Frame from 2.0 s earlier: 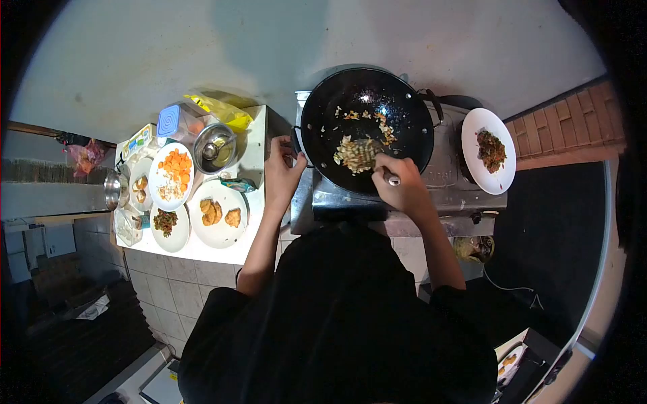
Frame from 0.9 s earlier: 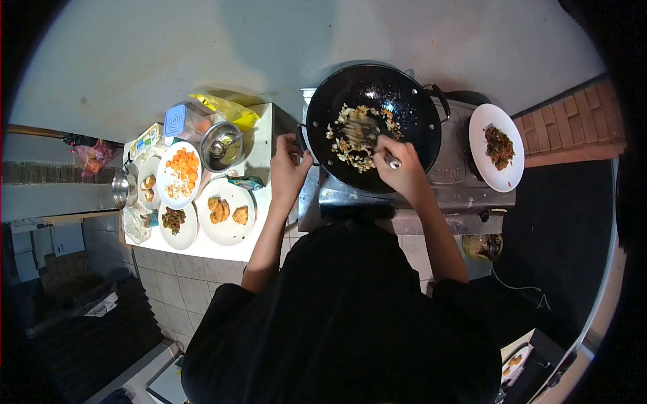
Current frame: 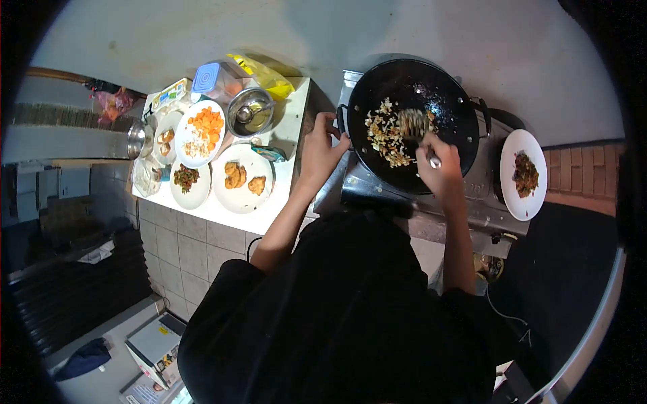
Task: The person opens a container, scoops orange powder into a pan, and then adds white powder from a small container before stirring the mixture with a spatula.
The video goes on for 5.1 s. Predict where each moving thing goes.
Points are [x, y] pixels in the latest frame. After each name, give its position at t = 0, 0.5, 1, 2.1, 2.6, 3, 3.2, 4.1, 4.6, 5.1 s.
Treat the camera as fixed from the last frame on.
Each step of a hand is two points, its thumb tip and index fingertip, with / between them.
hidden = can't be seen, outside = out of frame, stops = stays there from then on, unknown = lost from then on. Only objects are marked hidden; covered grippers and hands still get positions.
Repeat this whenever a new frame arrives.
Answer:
slotted metal spatula: [421, 137] [417, 134] [417, 155] [419, 133] [424, 148] [442, 142] [441, 136] [422, 119] [447, 119] [432, 97]
right hand: [422, 149]/[422, 146] [428, 144]/[427, 146] [419, 161]/[420, 151] [428, 144]/[431, 142] [428, 154]/[431, 154] [453, 159]/[453, 151] [459, 156]/[458, 144] [446, 141]/[430, 114] [467, 142]/[458, 123] [455, 114]/[449, 95]

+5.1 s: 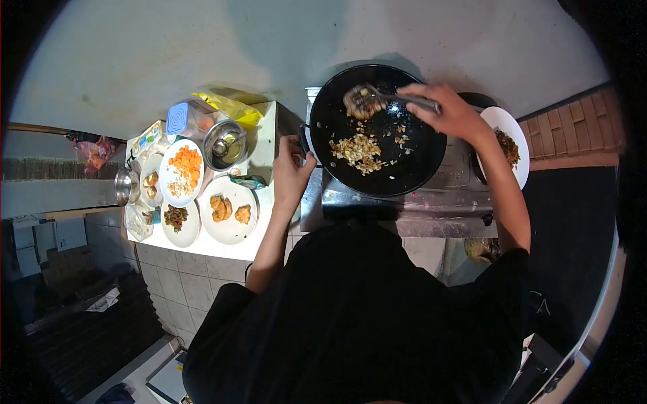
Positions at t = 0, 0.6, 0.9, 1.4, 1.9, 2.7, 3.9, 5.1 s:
slotted metal spatula: [385, 98] [426, 112] [380, 139] [386, 153] [389, 147] [382, 153] [403, 155] [395, 82]
right hand: [412, 110]/[402, 92] [435, 106]/[437, 100] [405, 148]/[401, 145] [396, 167]/[396, 164] [403, 157]/[407, 166] [394, 167]/[395, 165] [421, 160]/[423, 160] [410, 86]/[403, 77]

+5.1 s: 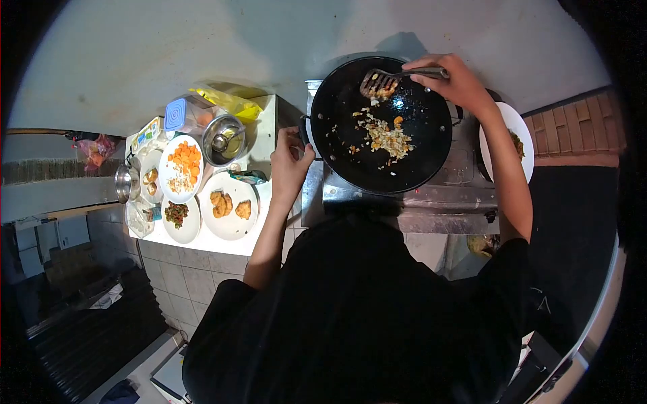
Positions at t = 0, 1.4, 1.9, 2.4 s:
slotted metal spatula: [398, 77] [387, 111] [400, 118] [429, 126]
right hand: [414, 80]/[407, 71] [402, 101]/[393, 96] [415, 103]/[415, 106] [435, 106]/[442, 107]

